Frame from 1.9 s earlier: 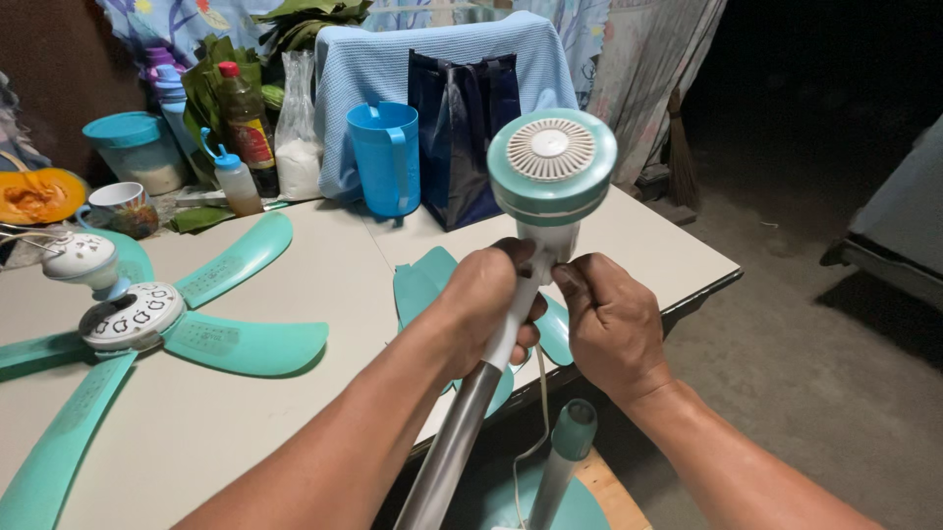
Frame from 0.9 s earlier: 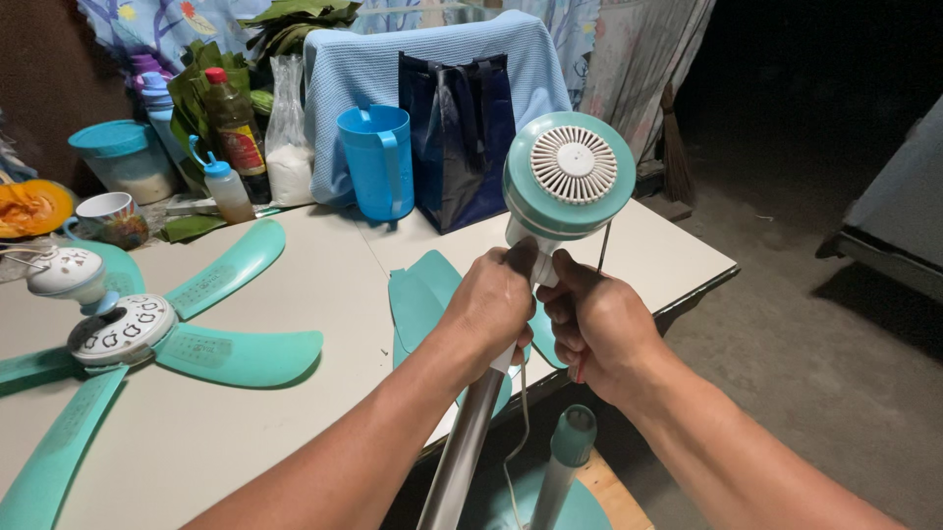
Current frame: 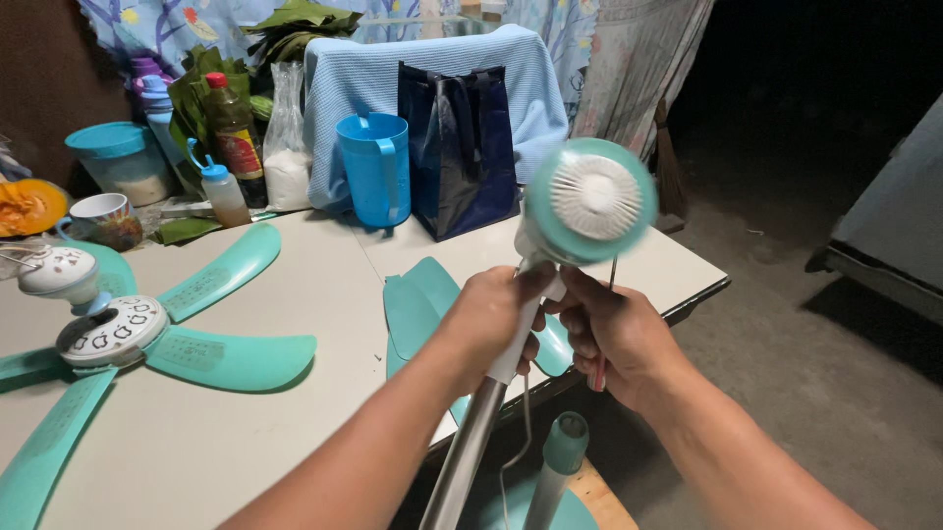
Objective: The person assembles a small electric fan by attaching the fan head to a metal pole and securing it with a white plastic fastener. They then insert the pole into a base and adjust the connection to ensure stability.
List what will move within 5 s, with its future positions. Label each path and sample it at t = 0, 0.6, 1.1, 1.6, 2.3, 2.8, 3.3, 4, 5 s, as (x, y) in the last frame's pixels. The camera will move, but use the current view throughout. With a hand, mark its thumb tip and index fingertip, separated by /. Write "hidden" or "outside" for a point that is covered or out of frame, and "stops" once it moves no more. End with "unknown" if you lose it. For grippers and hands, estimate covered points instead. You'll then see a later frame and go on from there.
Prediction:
teal and white fan head on metal pole: (578, 228) (505, 217) (533, 215) (562, 234) (571, 229) (581, 231) (587, 246) (612, 241) (561, 211)
red-handled screwdriver: (610, 297) (619, 286) (607, 304) (652, 225) (657, 227) (669, 230) (681, 235) (693, 249) (680, 280)
left hand: (549, 262)/(546, 306) (504, 255)/(537, 299) (531, 263)/(565, 313) (564, 279)/(584, 338) (552, 270)/(589, 332) (567, 273)/(588, 330) (580, 289)/(596, 348) (595, 282)/(598, 348) (543, 258)/(550, 304)
right hand: (572, 265)/(559, 308) (580, 247)/(572, 286) (617, 195)/(564, 254) (622, 228)/(588, 230) (626, 225)/(583, 221) (633, 220)/(592, 215) (645, 229)/(596, 230) (657, 240)/(613, 244) (656, 241)/(624, 289)

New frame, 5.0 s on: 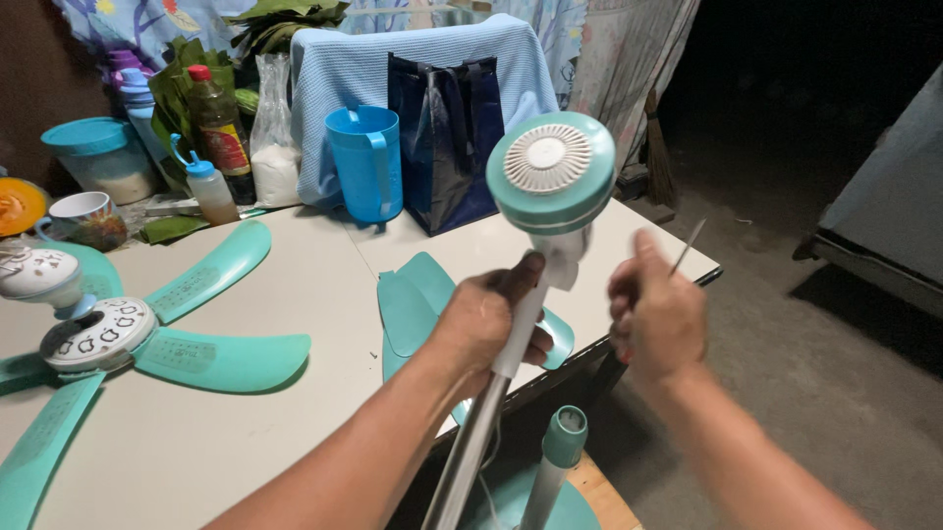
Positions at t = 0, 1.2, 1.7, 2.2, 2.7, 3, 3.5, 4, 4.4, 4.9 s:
teal and white fan head on metal pole: (551, 206) (626, 192) (530, 38) (498, 121) (477, 361) (468, 370) (469, 361) (466, 366) stops
red-handled screwdriver: (670, 274) (642, 282) (662, 335) (589, 425) (577, 409) (569, 401) (566, 390) (556, 402) stops
left hand: (533, 254)/(541, 300) (587, 240)/(581, 276) (531, 67)/(536, 120) (527, 205)/(508, 205) (524, 395)/(524, 384) (522, 423)/(531, 399) (524, 413)/(531, 398) (517, 416)/(524, 403) (516, 419)/(523, 404) (517, 408)/(524, 402)
right hand: (647, 235)/(615, 284) (616, 241)/(594, 285) (606, 331)/(604, 351) (548, 444)/(578, 422) (567, 442)/(559, 401) (553, 443)/(562, 405) (523, 432)/(521, 391) (547, 441)/(578, 416) (545, 440)/(570, 411) (540, 453)/(518, 396)

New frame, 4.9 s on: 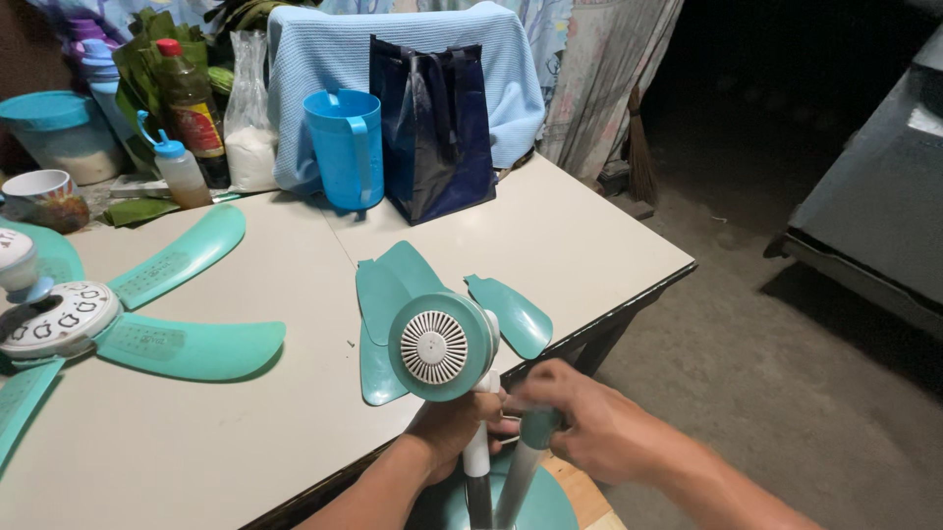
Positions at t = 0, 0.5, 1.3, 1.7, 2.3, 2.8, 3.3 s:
teal and white fan head on metal pole: (446, 359) (451, 361) (449, 347) (459, 346) (455, 347) (452, 344) (434, 342)
red-handled screwdriver: (540, 393) (539, 392) (532, 390) (535, 389) (532, 395) (587, 385) (657, 372)
teal plastic locking collar: (539, 423) (541, 413) (542, 406) (544, 409) (546, 404) (572, 330) (671, 319)
left hand: (502, 403)/(509, 397) (506, 408)/(517, 404) (505, 397)/(515, 393) (508, 400)/(520, 398) (515, 401)/(525, 401) (504, 396)/(508, 380) (493, 383)/(494, 377)
right hand: (525, 449)/(504, 392) (520, 437)/(543, 389) (516, 426)/(541, 382) (513, 433)/(534, 372) (524, 417)/(554, 386) (577, 332)/(574, 324) (681, 313)/(636, 328)

